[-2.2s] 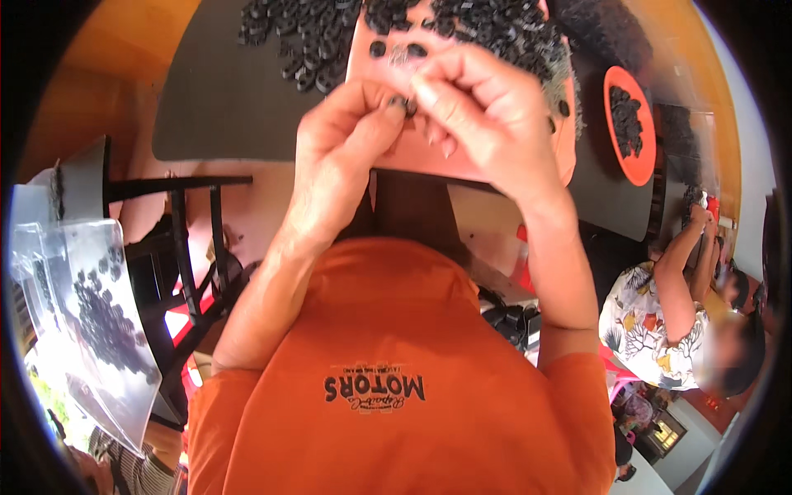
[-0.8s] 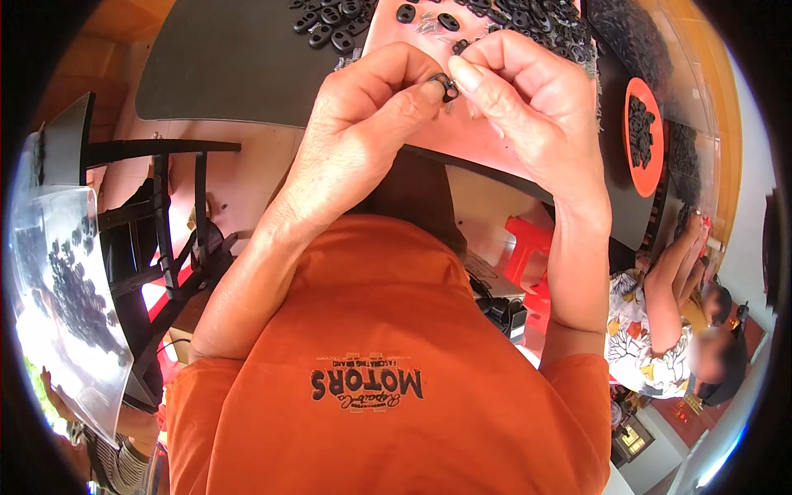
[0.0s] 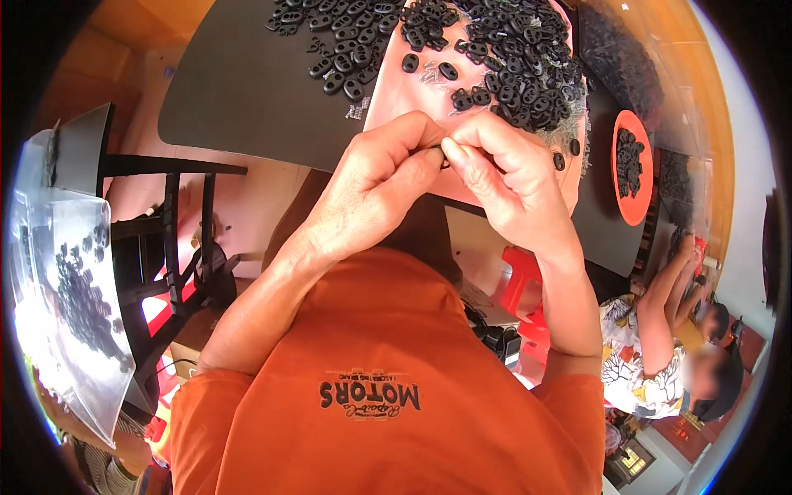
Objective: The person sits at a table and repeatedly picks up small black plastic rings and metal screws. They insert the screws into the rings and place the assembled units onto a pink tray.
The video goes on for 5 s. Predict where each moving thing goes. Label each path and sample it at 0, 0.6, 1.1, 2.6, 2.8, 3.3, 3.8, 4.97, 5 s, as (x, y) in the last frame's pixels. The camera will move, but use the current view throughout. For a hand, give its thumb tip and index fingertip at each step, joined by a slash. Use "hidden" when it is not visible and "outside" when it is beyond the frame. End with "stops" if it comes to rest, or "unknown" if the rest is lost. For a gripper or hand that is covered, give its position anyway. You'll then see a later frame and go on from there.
black plastic ring insert: (442, 157) (438, 148) (449, 156) (434, 133) (437, 137) (434, 156) (433, 152) (442, 151) (442, 151)
black oval plastic housing: hidden hidden hidden (463, 109) (467, 115) (470, 138) (473, 133) (459, 145) (457, 147)
small metal spring: hidden hidden hidden (446, 127) (450, 132) (448, 151) (447, 146) hidden hidden
left hand: (434, 158)/(440, 163) (427, 149)/(431, 151) (433, 157)/(436, 157) (420, 129)/(432, 138) (422, 134)/(434, 140) (421, 154)/(429, 162) (424, 150)/(431, 155) (430, 154)/(437, 157) (432, 154)/(437, 157)
right hand: (450, 149)/(461, 156) (458, 124)/(458, 126) (452, 33)/(447, 28) (469, 93)/(468, 111) (474, 103)/(473, 123) (468, 126)/(472, 141) (478, 122)/(472, 134) (461, 133)/(464, 142) (461, 134)/(464, 143)

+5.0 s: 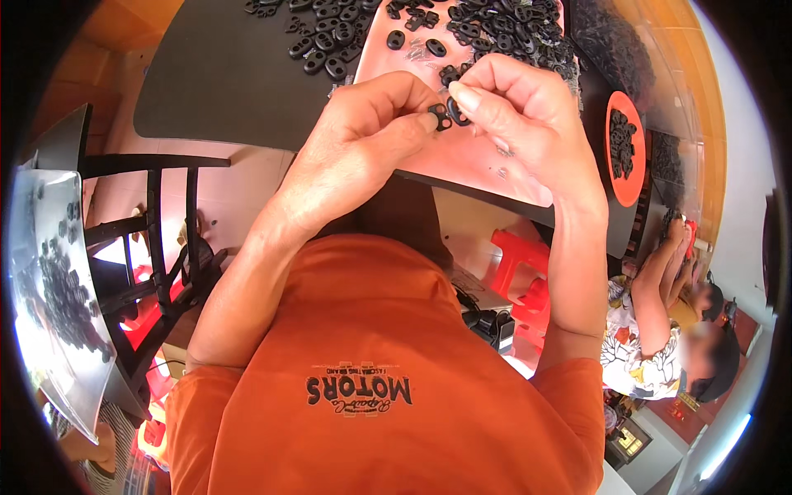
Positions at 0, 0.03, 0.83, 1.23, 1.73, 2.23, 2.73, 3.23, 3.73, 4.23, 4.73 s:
black plastic ring insert: (439, 118) (440, 118) (440, 111) (441, 109) (450, 141) (459, 129) (450, 123) (445, 129) (439, 136) (434, 142) (444, 147)
black oval plastic housing: (458, 110) (456, 113) (452, 105) (452, 98) (459, 133) (468, 128) (458, 119) (454, 113) (453, 129) (446, 134) (446, 141)
left hand: (428, 120)/(434, 124) (430, 120)/(435, 124) (436, 113)/(439, 116) (422, 97)/(435, 106) (438, 104)/(442, 138) (455, 121)/(449, 152) (442, 109)/(447, 142) (432, 106)/(424, 141) (434, 117)/(422, 152) (432, 119)/(437, 146) (426, 122)/(446, 135)
right hand: (461, 96)/(463, 108) (460, 98)/(463, 109) (459, 88)/(446, 94) (423, 138)/(454, 93) (444, 155)/(475, 127) (451, 154)/(471, 119) (448, 146)/(467, 126) (449, 134)/(454, 144) (442, 155)/(468, 158) (443, 159)/(460, 127) (425, 161)/(460, 126)

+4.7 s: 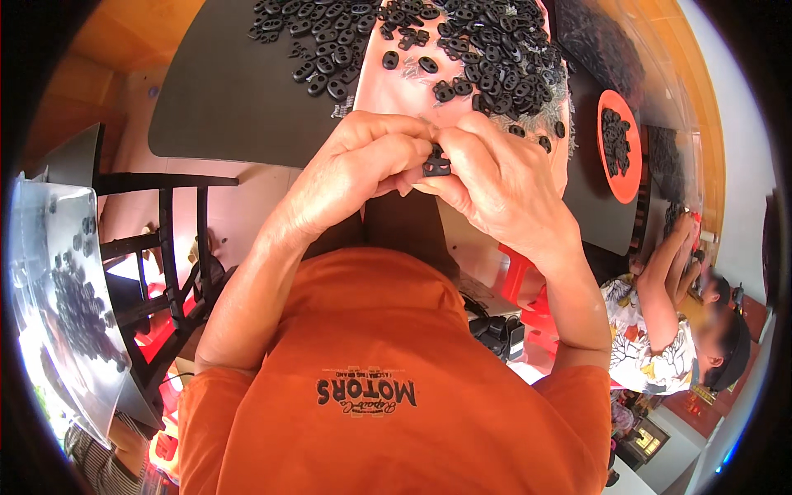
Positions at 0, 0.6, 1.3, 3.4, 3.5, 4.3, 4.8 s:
black oval plastic housing: (437, 161) (448, 154) (445, 152) (443, 176) (441, 176) (442, 170) (605, 144)
left hand: (417, 145)/(438, 155) (431, 148)/(430, 173) (427, 149)/(446, 158) (426, 166)/(421, 190) (423, 165)/(417, 190) (428, 155)/(437, 175) (426, 145)/(400, 174)
right hand: (419, 180)/(448, 146) (435, 173)/(451, 181) (435, 172)/(447, 187) (422, 199)/(459, 169) (419, 195)/(462, 176) (454, 152)/(463, 171) (616, 141)/(603, 160)

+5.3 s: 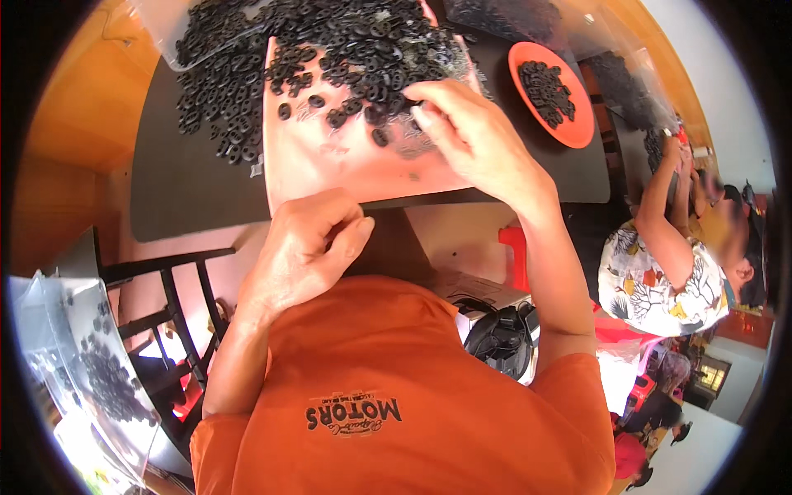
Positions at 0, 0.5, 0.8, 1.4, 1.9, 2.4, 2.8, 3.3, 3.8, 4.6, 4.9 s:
black plastic ring insert: hidden hidden hidden hidden hidden hidden (310, 133) (336, 209) (334, 191) (331, 169) (325, 160)
left hand: (362, 223)/(344, 233) (349, 212)/(333, 219) (353, 180)/(336, 193) (356, 188)/(339, 199) (355, 194)/(342, 201) (351, 191)/(341, 200) (314, 141)/(327, 166) (322, 203)/(330, 244) (339, 230)/(350, 221) (319, 175)/(321, 192) (315, 166)/(332, 177)
right hand: (423, 112)/(416, 97) (377, 127)/(373, 122) (336, 96)/(334, 88) (330, 101)/(331, 96) (322, 91)/(323, 83) (326, 86)/(322, 78) (308, 126)/(316, 126) (333, 213)/(332, 198) (342, 202)/(370, 199) (331, 86)/(332, 79) (332, 91)/(331, 85)

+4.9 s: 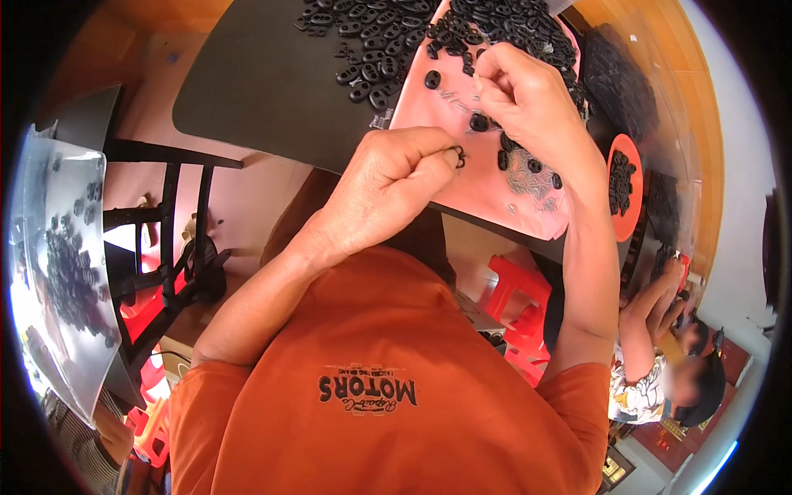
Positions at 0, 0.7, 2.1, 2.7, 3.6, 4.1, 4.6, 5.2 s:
black plastic ring insert: (457, 156) (453, 155) (461, 221) (464, 231) (475, 171) (466, 168) (466, 162) (463, 152)
black oval plastic housing: (432, 79) (432, 79) (432, 79) (432, 79) (432, 79) (432, 79) (432, 79) (454, 100)
small metal spring: hidden hidden hidden hidden (488, 168) (479, 166) (479, 159) (476, 149)
left hand: (448, 158)/(451, 174) (447, 163)/(455, 176) (448, 226)/(442, 235) (447, 231)/(442, 242) (461, 167)/(454, 176) (450, 170)/(449, 171) (451, 164)/(451, 165) (453, 154)/(448, 163)
right hand: (484, 90)/(485, 82) (487, 147)/(484, 152) (470, 210)/(486, 217) (473, 228)/(486, 233) (501, 73)/(504, 68) (459, 87)/(449, 73) (442, 71)/(456, 70) (433, 71)/(448, 68)

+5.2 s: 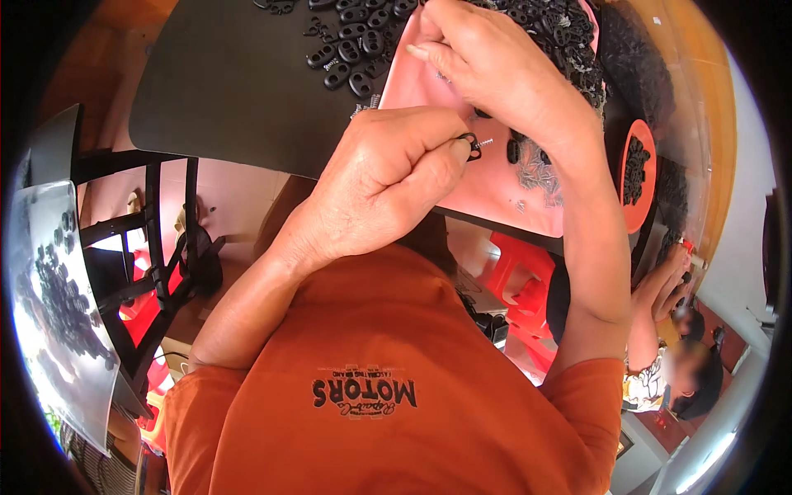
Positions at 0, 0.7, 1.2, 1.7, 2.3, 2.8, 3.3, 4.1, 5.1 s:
black plastic ring insert: (469, 146) (470, 140) (454, 125) (452, 143) (455, 160) (465, 157) (471, 154) (479, 160) (475, 166)
black oval plastic housing: (459, 82) (501, 129) (474, 155) (492, 140) (492, 157) (484, 154) (488, 154) (495, 156) (485, 167)
small metal spring: (485, 142) (484, 132) (467, 113) (469, 136) (471, 156) hidden hidden hidden hidden
left hand: (457, 149)/(450, 158) (456, 138)/(470, 144) (431, 114)/(452, 149) (432, 138)/(440, 169) (441, 159)/(445, 184) (457, 164)/(457, 184) (467, 159)/(461, 181) (470, 163)/(467, 186) (474, 143)/(473, 182)
right hand: (429, 44)/(447, 40) (508, 108)/(491, 107) (477, 159)/(473, 130) (497, 138)/(487, 149) (505, 147)/(488, 164) (491, 149)/(494, 169) (493, 148)/(498, 159) (500, 150)/(492, 160) (475, 173)/(490, 141)

